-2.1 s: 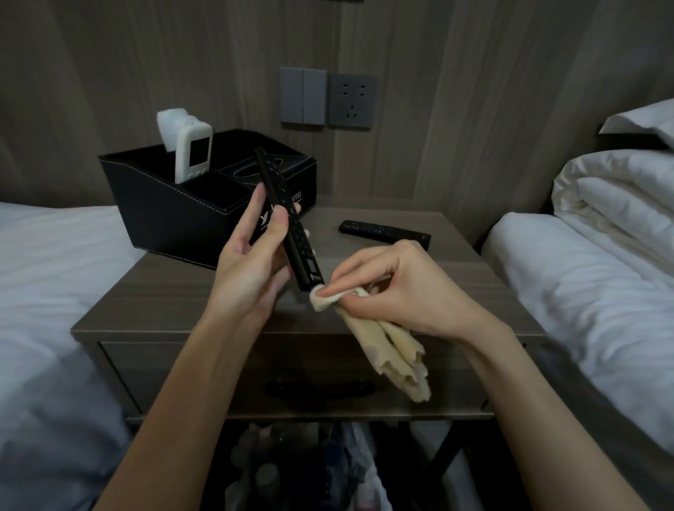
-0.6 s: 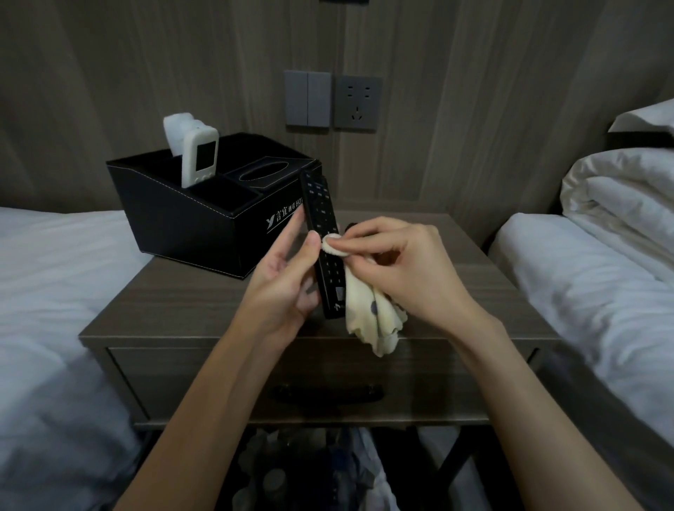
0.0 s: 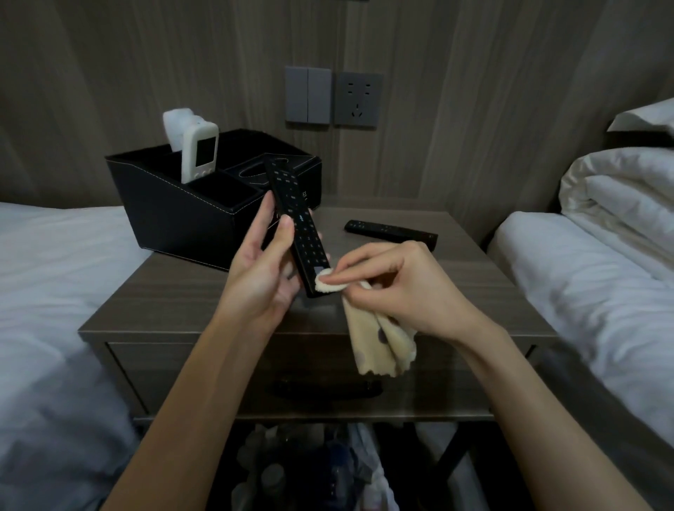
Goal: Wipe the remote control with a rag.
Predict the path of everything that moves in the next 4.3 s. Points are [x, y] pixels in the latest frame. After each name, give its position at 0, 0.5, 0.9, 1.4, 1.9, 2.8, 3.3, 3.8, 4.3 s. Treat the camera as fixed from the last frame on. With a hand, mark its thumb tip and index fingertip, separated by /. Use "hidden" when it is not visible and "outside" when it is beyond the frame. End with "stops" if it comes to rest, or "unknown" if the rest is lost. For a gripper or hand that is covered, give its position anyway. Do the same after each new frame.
black TV remote with white labels: [300, 228] [325, 238] [353, 256] [313, 236] [289, 224] [367, 242] [341, 222] [317, 228] [338, 252]
pale yellow dotted rag: [376, 329] [402, 266] [389, 256] [363, 315] [379, 335] [405, 291] [405, 291] [382, 301] [376, 245]
left hand: [289, 221]/[275, 190] [316, 232]/[314, 191] [340, 250]/[349, 213] [299, 231]/[299, 196] [272, 216]/[266, 183] [368, 258]/[356, 204] [350, 242]/[322, 182] [306, 236]/[304, 197] [330, 259]/[336, 220]
right hand: [345, 290]/[323, 278] [394, 214]/[385, 195] [394, 203]/[387, 179] [341, 268]/[324, 251] [347, 287]/[327, 280] [389, 197]/[397, 183] [396, 178]/[392, 154] [358, 276]/[358, 251] [378, 187]/[369, 175]

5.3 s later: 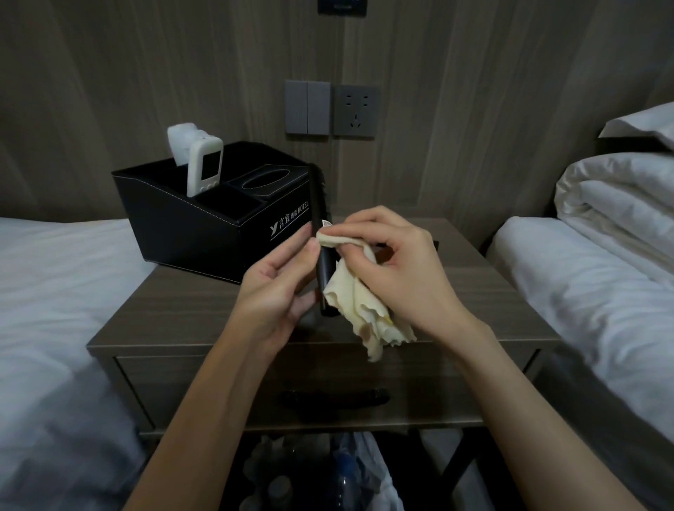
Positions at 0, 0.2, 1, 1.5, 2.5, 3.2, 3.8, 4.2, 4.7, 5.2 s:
black TV remote with white labels: [322, 234] [313, 234] [364, 257] [321, 239] [356, 253] [331, 243] [310, 231] [311, 227] [287, 223] [338, 226]
pale yellow dotted rag: [360, 300] [366, 311] [398, 246] [362, 301] [393, 248] [368, 294] [383, 355] [382, 301] stops
left hand: [320, 246]/[322, 224] [307, 241]/[309, 216] [351, 266]/[363, 230] [311, 248]/[319, 214] [340, 259]/[351, 225] [320, 248]/[324, 212] [294, 238]/[296, 203] [300, 237]/[286, 192] [281, 227]/[262, 194] [293, 223]/[285, 206]
right hand: [344, 243]/[323, 228] [340, 256]/[317, 243] [399, 192]/[386, 170] [344, 248]/[323, 232] [396, 196]/[386, 174] [355, 239]/[340, 223] [344, 310]/[325, 306] [358, 252]/[340, 235] [321, 254]/[311, 222] [360, 254]/[349, 211]

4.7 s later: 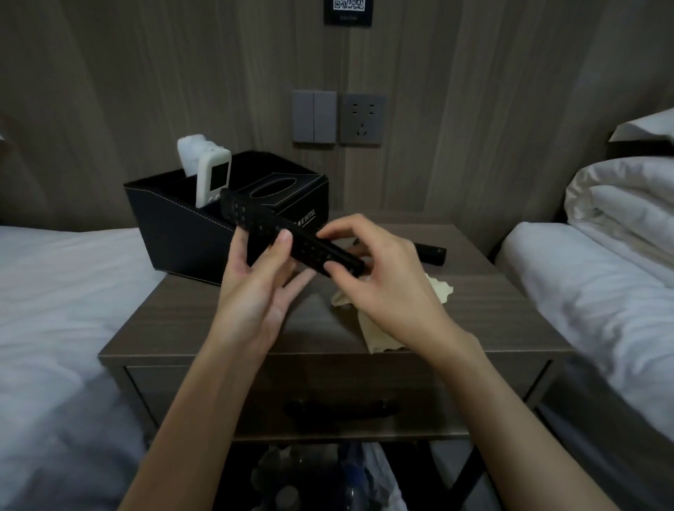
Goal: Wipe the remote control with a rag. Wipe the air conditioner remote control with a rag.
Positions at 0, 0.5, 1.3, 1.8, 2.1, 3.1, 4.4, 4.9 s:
black TV remote with white labels: [294, 237] [344, 239] [458, 230] [435, 267] [433, 265] [388, 265] stops
pale yellow dotted rag: [379, 321] [379, 321] [379, 321] [369, 280] [368, 285] [350, 292] stops
white air conditioner remote: [212, 193] [212, 193] [212, 193] [212, 193] [212, 193] [212, 193] [309, 192] [329, 256]
left hand: [288, 237]/[269, 204] [300, 233]/[291, 216] [428, 290]/[417, 250] [377, 298]/[388, 279] [383, 302]/[388, 274] [220, 272]/[197, 224] [251, 218]/[248, 173] [321, 261]/[324, 207]
right hand: [327, 264]/[317, 232] [367, 263]/[356, 221] [466, 255]/[467, 220] [449, 278]/[440, 251] [445, 271]/[437, 248] [196, 175]/[227, 127] [321, 143]/[343, 104] [348, 187]/[348, 159]

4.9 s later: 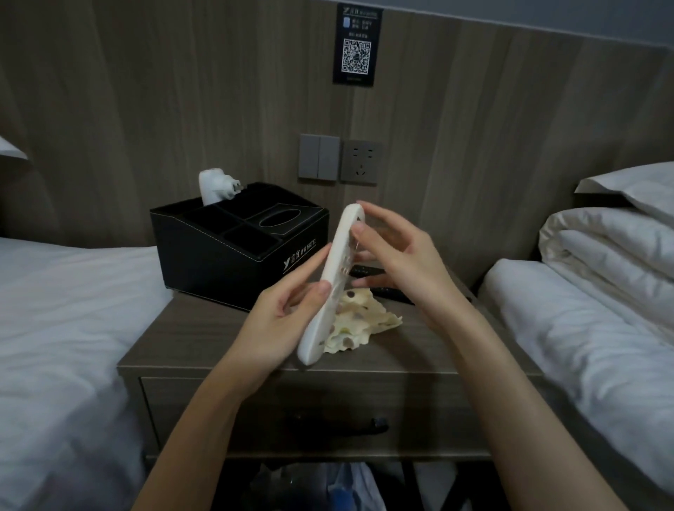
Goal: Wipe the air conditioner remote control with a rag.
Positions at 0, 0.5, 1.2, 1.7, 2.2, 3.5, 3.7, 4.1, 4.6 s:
pale yellow dotted rag: [356, 319] [332, 329] [398, 281] [404, 277] [343, 303] [375, 296] [398, 264] [371, 289] [354, 332]
white air conditioner remote: [334, 282] [283, 283] [324, 293] [375, 307] [325, 285] [315, 285] [350, 298] [343, 295] [309, 282]
left hand: [330, 287]/[333, 241] [283, 283]/[278, 238] [324, 288]/[325, 252] [377, 299]/[378, 264] [319, 277]/[328, 253] [302, 274]/[309, 246] [338, 292]/[350, 257] [332, 287]/[342, 253] [295, 275]/[306, 246]
right hand: [355, 226]/[354, 202] [300, 311]/[309, 290] [385, 252]/[385, 244] [404, 242]/[394, 219] [336, 272]/[318, 250] [364, 265]/[344, 248] [398, 229]/[385, 207] [367, 254]/[350, 228] [333, 301]/[308, 282]

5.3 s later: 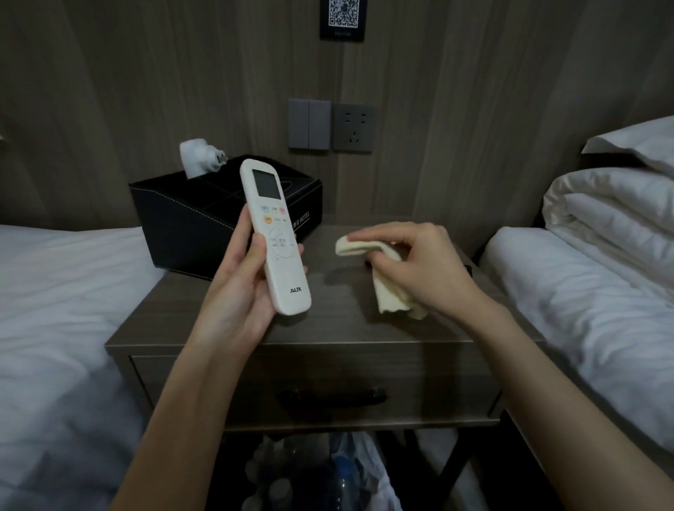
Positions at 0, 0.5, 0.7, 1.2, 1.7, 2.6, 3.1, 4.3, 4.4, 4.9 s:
pale yellow dotted rag: [390, 282] [373, 294] [373, 294] [373, 294] [369, 305] [357, 249] [332, 297] [379, 243] [367, 254] [360, 306]
white air conditioner remote: [276, 237] [324, 231] [327, 239] [321, 256] [299, 259] [330, 275] [293, 260] [335, 278] [335, 279] [306, 262]
left hand: [266, 237]/[257, 201] [329, 260]/[297, 202] [324, 252]/[296, 198] [300, 255]/[324, 234] [290, 261]/[280, 210] [323, 270]/[323, 221] [281, 255]/[275, 212] [325, 269]/[329, 228] [324, 269]/[327, 230] [292, 253]/[289, 215]
right hand: [372, 255]/[351, 237] [328, 205]/[338, 188] [336, 206]/[353, 176] [333, 208]/[336, 171] [337, 300]/[327, 274] [354, 202]/[342, 179] [313, 267]/[296, 256] [383, 214]/[369, 193] [367, 224]/[355, 202] [347, 285]/[329, 276]

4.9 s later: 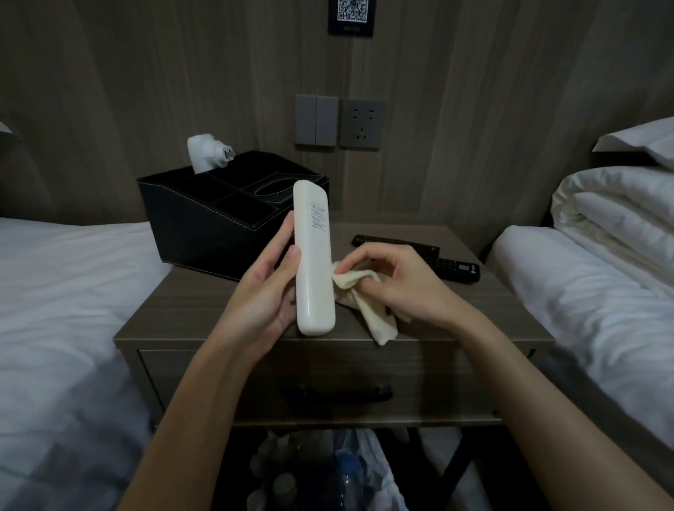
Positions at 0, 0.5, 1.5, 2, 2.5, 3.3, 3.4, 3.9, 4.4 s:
pale yellow dotted rag: [369, 303] [373, 342] [383, 270] [385, 336] [402, 294] [386, 299] [386, 299] [386, 299] [384, 281]
white air conditioner remote: [314, 258] [297, 251] [340, 263] [302, 256] [309, 250] [342, 232] [345, 230] [438, 238] [399, 240]
left hand: [301, 249]/[297, 211] [283, 243]/[273, 207] [323, 253]/[325, 217] [283, 244]/[281, 214] [296, 242]/[284, 208] [326, 244]/[284, 198] [328, 241]/[289, 199] [423, 300]/[416, 253] [375, 290]/[393, 272]
right hand: [355, 282]/[337, 273] [339, 321]/[319, 316] [373, 232]/[358, 212] [350, 306]/[323, 301] [382, 265]/[353, 256] [382, 248]/[364, 217] [368, 256]/[365, 216] [454, 264]/[458, 225] [416, 255]/[413, 223]

